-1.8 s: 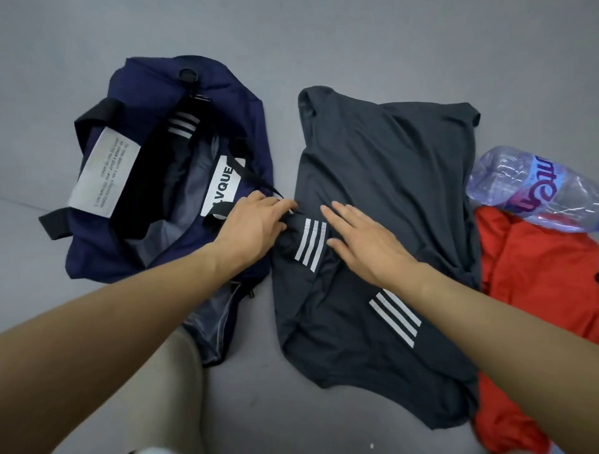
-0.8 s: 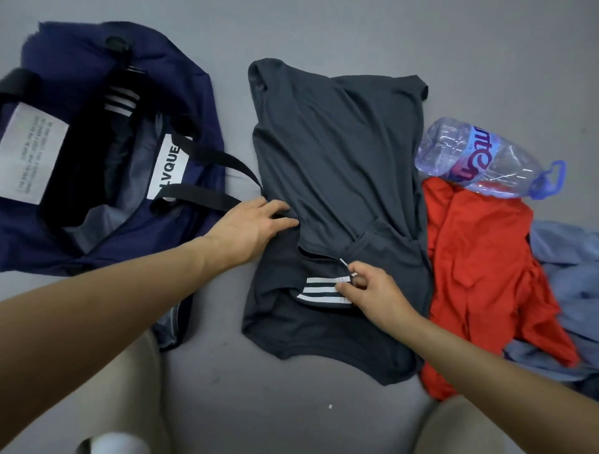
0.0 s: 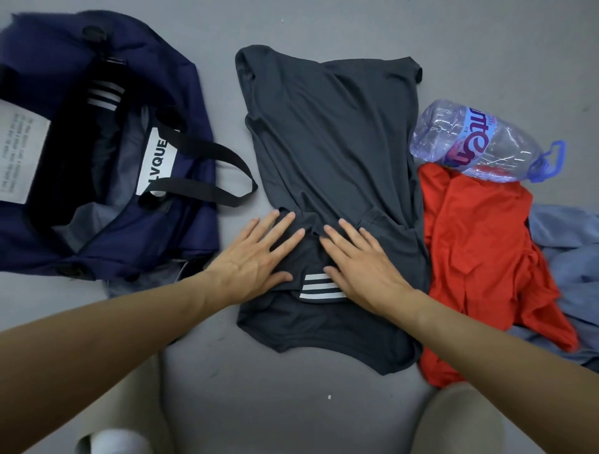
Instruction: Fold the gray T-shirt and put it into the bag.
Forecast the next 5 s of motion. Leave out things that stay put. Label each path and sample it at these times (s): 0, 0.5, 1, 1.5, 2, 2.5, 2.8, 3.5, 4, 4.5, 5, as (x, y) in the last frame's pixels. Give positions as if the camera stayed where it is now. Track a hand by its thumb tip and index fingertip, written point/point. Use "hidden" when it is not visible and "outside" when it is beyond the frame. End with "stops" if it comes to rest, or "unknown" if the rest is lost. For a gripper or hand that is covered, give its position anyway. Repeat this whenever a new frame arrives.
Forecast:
gray T-shirt: (333, 206) (330, 212) (329, 210) (328, 216) (327, 214) (320, 259) (319, 230) (327, 185) (316, 196) (316, 204) (313, 212)
left hand: (291, 273)/(298, 226) (257, 319)/(251, 270) (284, 315)/(294, 269) (227, 359)/(267, 319) (218, 339)/(249, 329) (210, 350)/(221, 346) (232, 230)/(250, 227) (299, 162)/(304, 131) (277, 249)/(273, 215) (207, 271)/(215, 234) (203, 272)/(222, 236)
right hand: (327, 266)/(325, 237) (329, 273)/(331, 233) (367, 326)/(368, 280) (385, 369)/(373, 317) (405, 356)/(380, 339) (395, 371)/(374, 355) (403, 268)/(384, 253) (344, 162)/(353, 127) (357, 249)/(361, 215) (384, 298)/(391, 268) (371, 329)/(377, 288)

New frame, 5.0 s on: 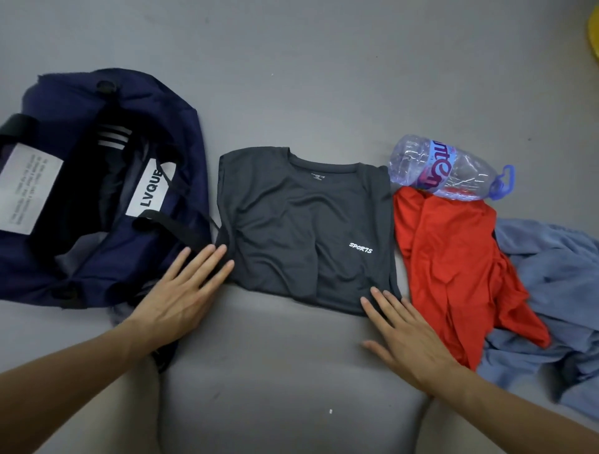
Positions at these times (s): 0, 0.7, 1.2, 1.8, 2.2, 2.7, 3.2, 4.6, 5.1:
gray T-shirt: (306, 232) (305, 263) (329, 275) (322, 272) (320, 263) (317, 261) (321, 261) (322, 239) (307, 256)
left hand: (206, 292)/(224, 258) (221, 348)/(214, 309) (273, 235)/(263, 220) (285, 296)/(291, 263) (250, 361)/(260, 336) (241, 343)/(248, 318) (246, 341)/(263, 313) (291, 244)/(290, 220) (280, 224)/(299, 202)
right hand: (366, 339)/(368, 301) (385, 351)/(386, 340) (306, 448)/(298, 404) (348, 363)/(348, 321) (361, 369)/(350, 340) (372, 356)/(357, 336) (367, 353)/(355, 335) (354, 237)/(353, 209) (342, 315)/(348, 280)

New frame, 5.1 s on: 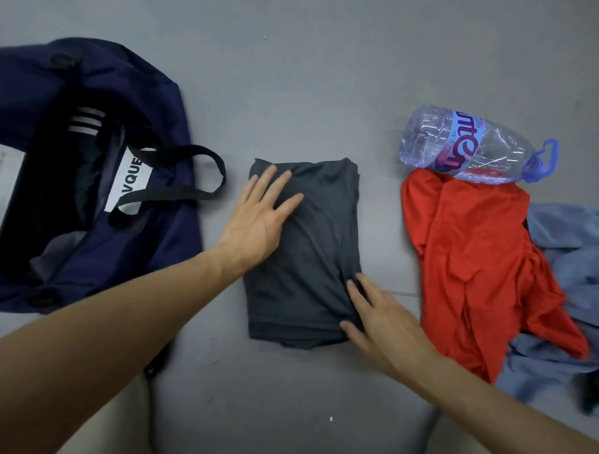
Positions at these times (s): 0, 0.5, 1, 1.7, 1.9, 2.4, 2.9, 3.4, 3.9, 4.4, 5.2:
gray T-shirt: (305, 253) (303, 247) (305, 250) (307, 247) (309, 249) (313, 247) (312, 249) (312, 244) (312, 240) (316, 261) (317, 268)
left hand: (274, 216)/(295, 191) (263, 328)/(278, 290) (257, 339)/(269, 308) (256, 290)/(255, 290) (260, 279)/(255, 283) (266, 280)/(263, 276) (264, 265)/(258, 261) (274, 313)/(292, 281) (280, 306)/(290, 269) (282, 268)/(281, 267) (281, 270)/(293, 261)
right hand: (344, 318)/(352, 278) (334, 332)/(335, 284) (354, 343)/(341, 309) (341, 299)/(339, 290) (338, 280)/(339, 276) (342, 274)/(345, 265) (330, 315)/(326, 277) (338, 293)/(335, 273) (343, 315)/(343, 269) (350, 282)/(351, 271) (339, 302)/(341, 264)

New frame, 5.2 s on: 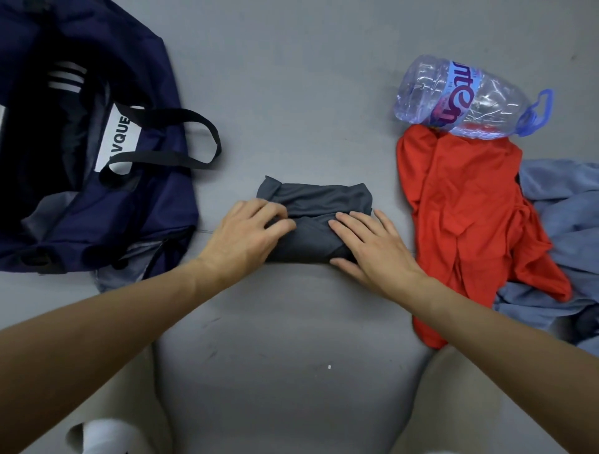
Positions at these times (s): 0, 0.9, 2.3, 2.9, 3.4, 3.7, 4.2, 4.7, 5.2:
gray T-shirt: (314, 225) (310, 228) (293, 218) (115, 169) (46, 125) (62, 126) (58, 85) (88, 96) (85, 95)
navy duffel bag: (86, 142) (86, 142) (86, 142) (86, 142) (86, 142) (86, 142) (86, 142) (98, 167) (102, 170)
left hand: (278, 226)/(290, 218) (280, 219)/(275, 205) (280, 185)/(278, 177) (78, 113)/(90, 98) outside/(12, 122) (41, 171)/(24, 144) (105, 145)/(67, 93) (95, 147)/(95, 105) (88, 143)/(98, 109)
right hand: (335, 258)/(337, 222) (340, 228)/(348, 229) (311, 190)/(321, 169) (103, 152)/(37, 40) (43, 108)/(13, 64) (78, 110)/(54, 75) (102, 110)/(62, 84) (128, 142)/(126, 104) (138, 142)/(142, 124)

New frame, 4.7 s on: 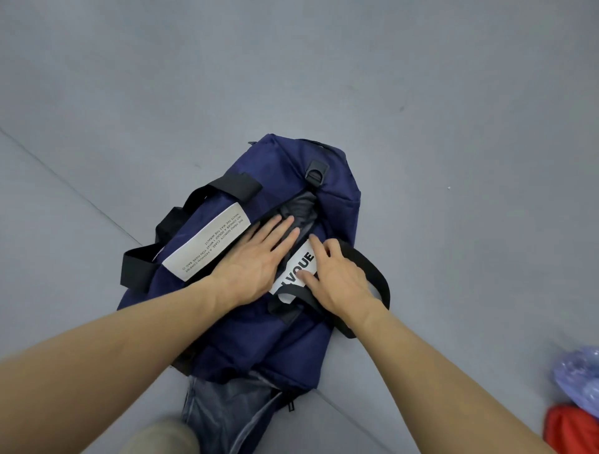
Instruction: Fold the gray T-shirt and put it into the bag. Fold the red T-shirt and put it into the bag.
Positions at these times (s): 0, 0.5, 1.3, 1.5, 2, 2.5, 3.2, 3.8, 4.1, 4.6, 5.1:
gray T-shirt: (292, 217) (291, 216) (294, 241) (297, 245) (267, 249) stops
red T-shirt: (573, 431) (573, 431) (573, 431) (573, 431) (573, 431) (573, 431) outside outside hidden hidden outside
navy duffel bag: (257, 267) (254, 265) (266, 268) (262, 266) (258, 248) stops
left hand: (273, 260)/(293, 227) (273, 258)/(292, 229) (290, 262)/(305, 227) (300, 262)/(307, 227) (356, 361)/(362, 292) outside outside unknown
right hand: (300, 268)/(314, 234) (306, 271)/(320, 261) (359, 273)/(361, 263) (348, 285)/(351, 271) outside/(450, 443) outside outside unknown

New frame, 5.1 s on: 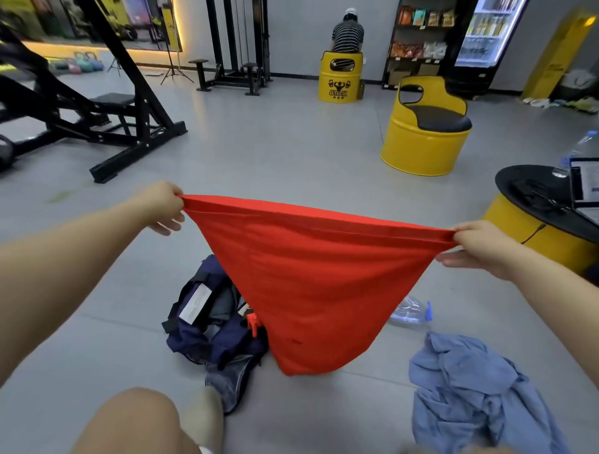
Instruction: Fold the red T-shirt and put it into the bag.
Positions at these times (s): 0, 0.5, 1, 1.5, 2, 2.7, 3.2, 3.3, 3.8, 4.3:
red T-shirt: (314, 276) (312, 282) (312, 305) (335, 262) (361, 259) (301, 331) (328, 314) (335, 313) (327, 327) (326, 312)
left hand: (169, 202)/(186, 208) (230, 188)/(235, 185) (323, 208)/(331, 201) (293, 298)/(299, 279) (307, 295)/(308, 298) (347, 258)/(342, 253) (286, 266)/(288, 267) (310, 256)/(309, 260) (329, 247)/(338, 245) (306, 335)/(310, 323)
right hand: (462, 245)/(440, 243) (421, 243)/(414, 245) (315, 264)/(330, 242) (343, 202)/(341, 206) (397, 186)/(394, 183) (345, 263)/(342, 261) (385, 269)/(382, 269) (369, 276)/(362, 262) (342, 266)/(327, 237) (356, 239)/(341, 230)

